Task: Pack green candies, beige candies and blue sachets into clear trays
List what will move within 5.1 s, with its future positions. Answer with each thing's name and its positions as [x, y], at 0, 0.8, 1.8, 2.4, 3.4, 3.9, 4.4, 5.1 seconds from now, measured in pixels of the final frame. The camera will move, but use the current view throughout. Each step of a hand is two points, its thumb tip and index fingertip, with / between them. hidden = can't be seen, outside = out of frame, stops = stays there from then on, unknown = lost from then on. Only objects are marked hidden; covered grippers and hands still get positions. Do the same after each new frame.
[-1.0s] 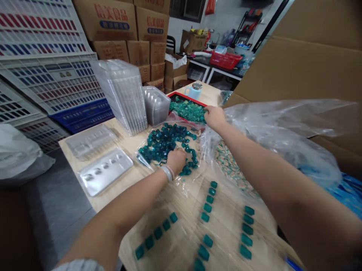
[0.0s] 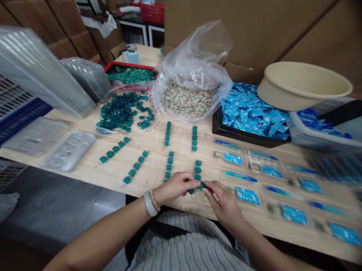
clear tray with five green candies: [197, 173] [197, 173] [197, 182] [215, 192] [276, 187] [245, 186] [241, 189] [240, 190]
green candy: [199, 186] [197, 194] hidden hidden hidden hidden hidden hidden
left hand: [199, 180]/[193, 186] [143, 119]/[141, 113] [201, 219]/[210, 200] [211, 209]/[204, 188] [278, 181]/[269, 161] [241, 177]/[246, 172] [236, 177]/[238, 167] [205, 157]/[205, 146]
right hand: [205, 190]/[198, 185] [199, 196]/[199, 194] [218, 221]/[207, 213] [259, 211]/[245, 188] [325, 185]/[313, 180] [272, 199]/[273, 193] [252, 205]/[250, 192] [208, 132]/[207, 134]

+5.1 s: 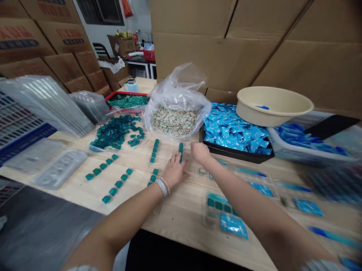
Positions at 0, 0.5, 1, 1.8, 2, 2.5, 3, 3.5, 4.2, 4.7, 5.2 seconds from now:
clear tray with five green candies: [182, 152] [180, 151] [187, 150] [188, 145] [188, 146] [214, 164] [244, 158] [233, 169] [216, 168] stops
clear tray with five green candies: [154, 151] [154, 151] [154, 151] [154, 151] [154, 151] [154, 151] [154, 151] [154, 151] [154, 151] [156, 149] [162, 147]
left hand: [188, 175]/[188, 164] [181, 165]/[184, 165] [187, 174]/[192, 158] [191, 166]/[193, 163] [190, 165]/[191, 166] [142, 107]/[138, 111] [230, 140]/[231, 154] [227, 166]/[228, 159] [204, 161]/[203, 152] [163, 156]/[156, 147] [163, 144]/[158, 139]
right hand: [191, 149]/[190, 151] [187, 142]/[187, 143] unknown

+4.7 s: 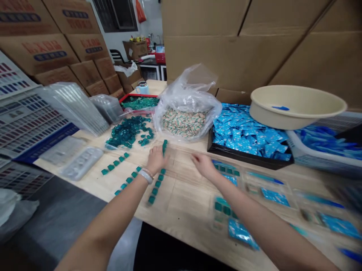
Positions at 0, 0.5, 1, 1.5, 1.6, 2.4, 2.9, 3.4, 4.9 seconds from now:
clear tray with five green candies: [165, 149] [170, 147] [284, 180] [274, 186] [272, 185] [269, 188] stops
clear tray with five green candies: [157, 186] [157, 186] [157, 186] [157, 186] [157, 186] [158, 191] [159, 206] [226, 225] [294, 241]
left hand: [171, 156]/[164, 147] [171, 144]/[166, 139] [286, 177]/[282, 167] [265, 195]/[262, 181] [263, 200]/[261, 183] [160, 241]/[157, 207] [151, 232]/[159, 225] [204, 221]/[192, 183] [183, 204]/[179, 185]
right hand: [192, 158]/[191, 159] [180, 144]/[177, 143] [316, 187]/[307, 182] [294, 185]/[294, 187] [293, 184]/[293, 184] [195, 193]/[190, 183] [179, 193]/[178, 189] [241, 252]/[231, 225] [292, 247]/[287, 226]

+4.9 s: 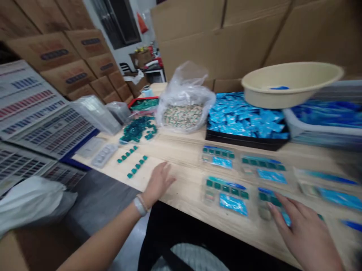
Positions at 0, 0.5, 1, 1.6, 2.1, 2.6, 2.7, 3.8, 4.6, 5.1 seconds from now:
clear tray with five green candies: [137, 166] [148, 191] [290, 187] [326, 180] [315, 181] stops
clear tray with five green candies: [128, 154] [128, 154] hidden hidden [128, 152] [149, 173] [150, 172] outside outside outside
clear tray with blue sachet and pen: [352, 237] [352, 237] [352, 237] [352, 237] [352, 237] [352, 237] [352, 237] [352, 237] outside outside
left hand: [175, 178]/[172, 165] [138, 196]/[147, 189] [278, 186]/[269, 179] [322, 178]/[322, 165] [137, 160]/[128, 155] [133, 183]/[134, 181] [126, 178]/[126, 171] outside outside outside
right hand: [265, 205]/[267, 192] [151, 201]/[146, 183] [336, 205]/[322, 191] outside unknown

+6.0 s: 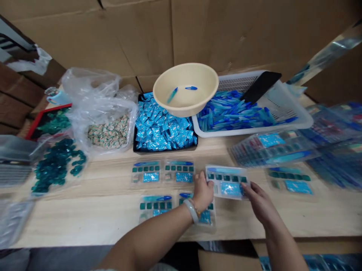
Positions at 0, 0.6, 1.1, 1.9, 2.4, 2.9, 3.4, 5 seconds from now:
clear tray with five green candies: [227, 181] [185, 170] [146, 173] [137, 217] [131, 215] [129, 220] [127, 224] [221, 150]
clear tray with blue sachet and pen: [227, 184] [187, 171] [150, 175] [139, 220] [132, 217] [130, 222] [127, 226] [222, 152]
left hand: [210, 183]/[208, 175] [173, 173]/[167, 165] unknown
right hand: [242, 185]/[239, 182] [196, 173]/[199, 171] [146, 173]/[149, 168] [145, 223]/[161, 199] [139, 221]/[156, 197] [135, 229]/[154, 203] [135, 234]/[152, 205] [308, 182]/[310, 179]

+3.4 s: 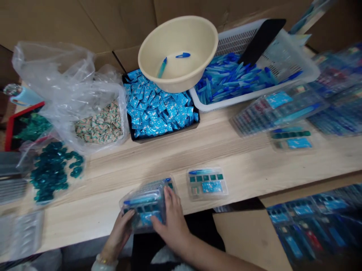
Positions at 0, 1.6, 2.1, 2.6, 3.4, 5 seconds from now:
clear tray with five green candies: [144, 210] [225, 121] stops
clear tray with blue sachet and pen: [144, 212] [227, 123] stops
filled clear tray with green candies and sachet: [292, 139] [298, 134] [283, 135] [289, 143] [330, 107] [297, 103]
left hand: [137, 208]/[138, 199] [232, 119]/[218, 119] unknown
right hand: [155, 218]/[165, 188] [314, 135]/[314, 133] [334, 133]/[327, 128] [330, 149]/[324, 145] outside [357, 87]/[356, 84]

